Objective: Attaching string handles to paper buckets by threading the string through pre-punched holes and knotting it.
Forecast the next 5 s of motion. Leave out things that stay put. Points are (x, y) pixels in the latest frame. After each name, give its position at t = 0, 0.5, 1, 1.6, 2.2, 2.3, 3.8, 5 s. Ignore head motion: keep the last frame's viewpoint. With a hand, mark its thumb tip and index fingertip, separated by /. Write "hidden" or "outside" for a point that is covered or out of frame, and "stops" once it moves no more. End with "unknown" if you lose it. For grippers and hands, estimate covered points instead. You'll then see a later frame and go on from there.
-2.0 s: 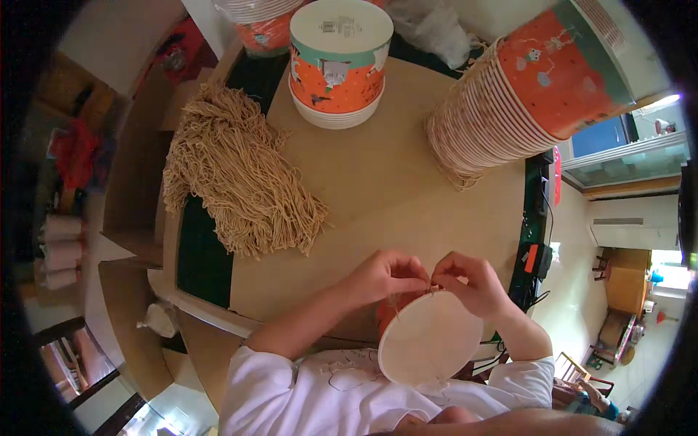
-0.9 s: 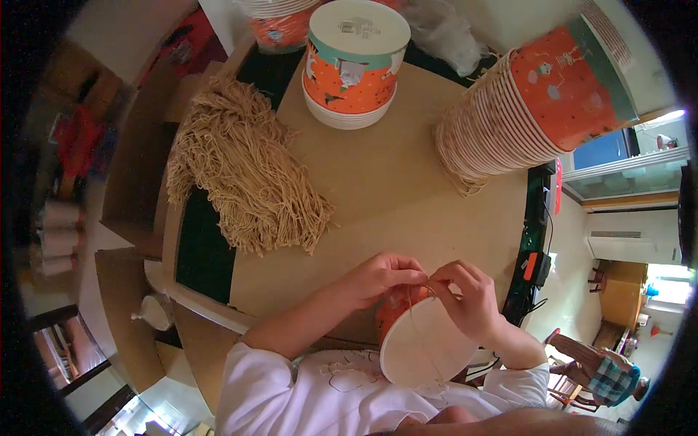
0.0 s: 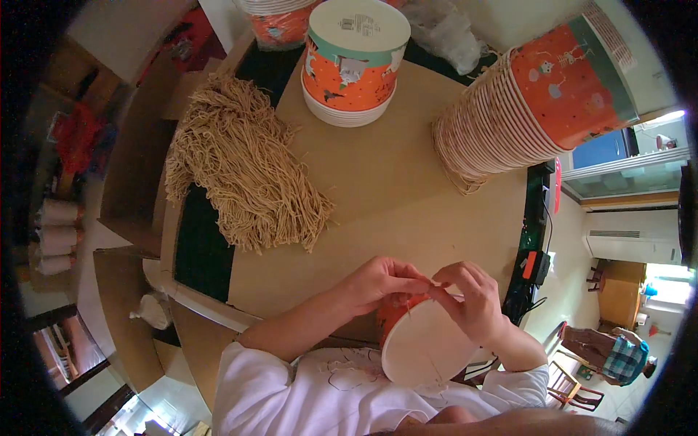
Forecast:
left hand: (423, 282)/(426, 285) (423, 282)/(425, 283) (424, 281)/(425, 283) (420, 285)/(420, 280) (425, 287)/(426, 283) (426, 285)/(427, 283) (418, 278)/(421, 277) (414, 264)/(418, 265)
right hand: (434, 292)/(441, 284) (441, 286)/(437, 281) (436, 285)/(435, 280) (439, 270)/(437, 267) (440, 277)/(439, 274) (441, 278)/(440, 275) (435, 283)/(434, 278) (431, 281)/(435, 281)

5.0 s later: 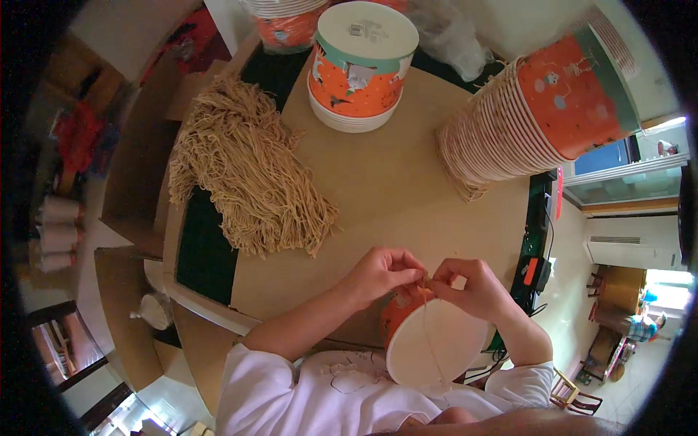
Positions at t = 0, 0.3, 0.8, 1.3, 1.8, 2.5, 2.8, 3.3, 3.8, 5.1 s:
left hand: (417, 270)/(421, 271) (419, 271)/(423, 271) (423, 278)/(425, 274) (423, 278)/(424, 269) (423, 280)/(422, 275) (427, 277)/(427, 270) (424, 277)/(426, 270) (415, 269)/(416, 262) (426, 288)/(428, 254) (425, 292)/(416, 283)

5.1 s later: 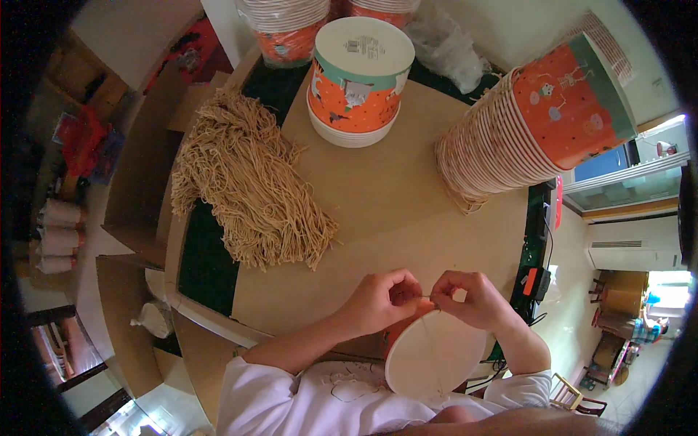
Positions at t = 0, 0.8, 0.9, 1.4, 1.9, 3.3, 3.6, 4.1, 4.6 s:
tan string handle: (425, 326) (425, 325) (426, 325) (430, 325) (431, 322) (430, 321) (432, 322) (437, 309) (437, 317)
left hand: (423, 304)/(414, 296) (426, 301)/(421, 289) (428, 303)/(423, 289) (429, 307)/(420, 295) (423, 293)/(422, 290) (422, 289)/(422, 289) (420, 296)/(416, 296) (429, 305)/(423, 308) (438, 303)/(435, 288)
right hand: (437, 300)/(435, 297) (434, 299)/(431, 296) (435, 297)/(431, 295) (436, 301)/(435, 298) (438, 295)/(438, 294) (439, 297)/(438, 292) (439, 298)/(440, 294) (453, 287)/(444, 283) (456, 297)/(450, 289)

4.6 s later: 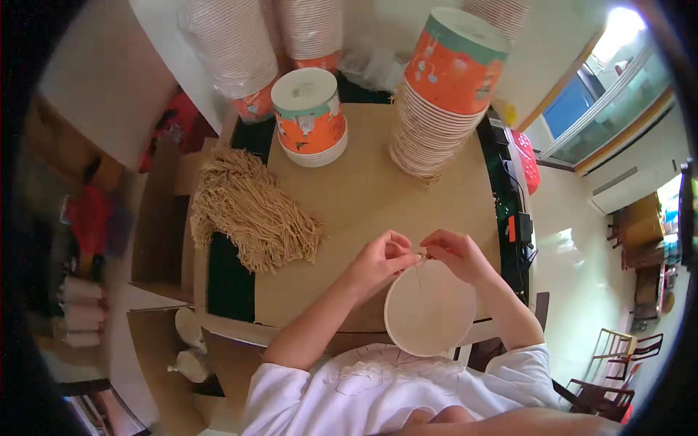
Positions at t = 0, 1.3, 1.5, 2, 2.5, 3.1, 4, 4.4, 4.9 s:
orange paper bucket: (430, 307) (419, 311) (418, 310) (406, 309) (411, 311) (412, 308) (412, 309) (408, 313) (408, 313)
tan string handle: (420, 272) (410, 266) (410, 264) (412, 262) (414, 256) (409, 253) (422, 258) (423, 270) (421, 269)
left hand: (414, 258)/(409, 248) (401, 248)/(398, 235) (404, 250)/(403, 233) (404, 252)/(402, 231) (406, 258)/(402, 254) (405, 249)/(400, 250) (413, 238)/(408, 227) (425, 259)/(418, 262) (419, 258)/(415, 261)
right hand: (430, 250)/(424, 246) (421, 246)/(420, 249) (415, 248)/(415, 248) (414, 254)/(414, 249) (414, 251)/(416, 250) (417, 243)/(412, 248) (429, 256)/(426, 260) stops

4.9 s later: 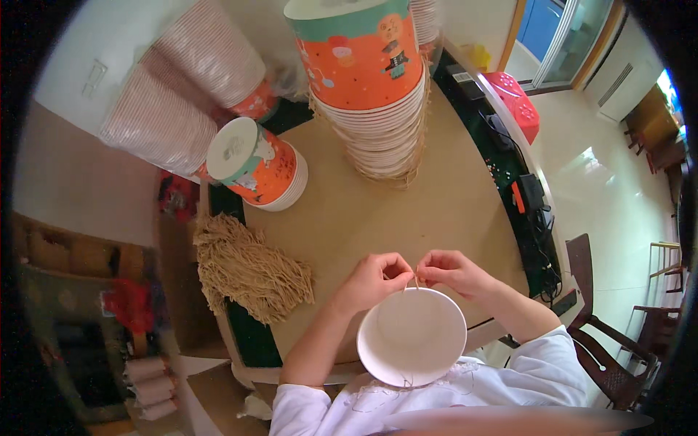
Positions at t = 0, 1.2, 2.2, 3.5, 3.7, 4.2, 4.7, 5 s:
orange paper bucket: (411, 336) (417, 336) (420, 337) (408, 325) (413, 319) (413, 323) (437, 310) (439, 304)
tan string handle: (417, 286) (407, 294) (407, 301) hidden hidden hidden hidden hidden
left hand: (411, 275)/(409, 277) (407, 273)/(409, 272) (411, 269)/(410, 268) (403, 345)/(394, 334) (401, 326)/(404, 311) (394, 322)/(374, 286) (396, 296)/(391, 289) (414, 298)/(415, 271)
right hand: (422, 275)/(421, 277) (424, 288)/(421, 286) (427, 290)/(423, 288) (438, 294)/(427, 274) (446, 289)/(439, 278) (433, 273)/(436, 271) (432, 261)/(426, 255) (430, 255)/(424, 256)

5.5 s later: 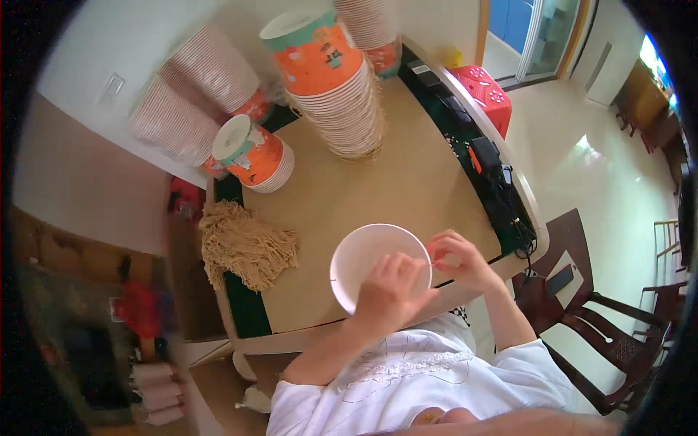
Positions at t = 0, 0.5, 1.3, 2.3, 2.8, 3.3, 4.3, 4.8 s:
orange paper bucket: (376, 267) (346, 249) (347, 245) (406, 207) (425, 89) outside (360, 39) (355, 39)
tan string handle: (432, 263) (409, 265) (404, 254) (353, 197) hidden hidden hidden hidden
left hand: (424, 289)/(423, 264) (401, 275)/(407, 261) (397, 271)/(390, 253) (330, 253)/(319, 233) (344, 227)/(321, 206) (352, 228)/(339, 212) (353, 232)/(342, 218) (338, 227)/(330, 216)
right hand: (436, 265)/(431, 255) (410, 269)/(409, 265) (407, 250)/(405, 248) (392, 175)/(369, 153) (398, 84)/(340, 60) outside (317, 17)/(302, 17) (314, 20)/(296, 20)

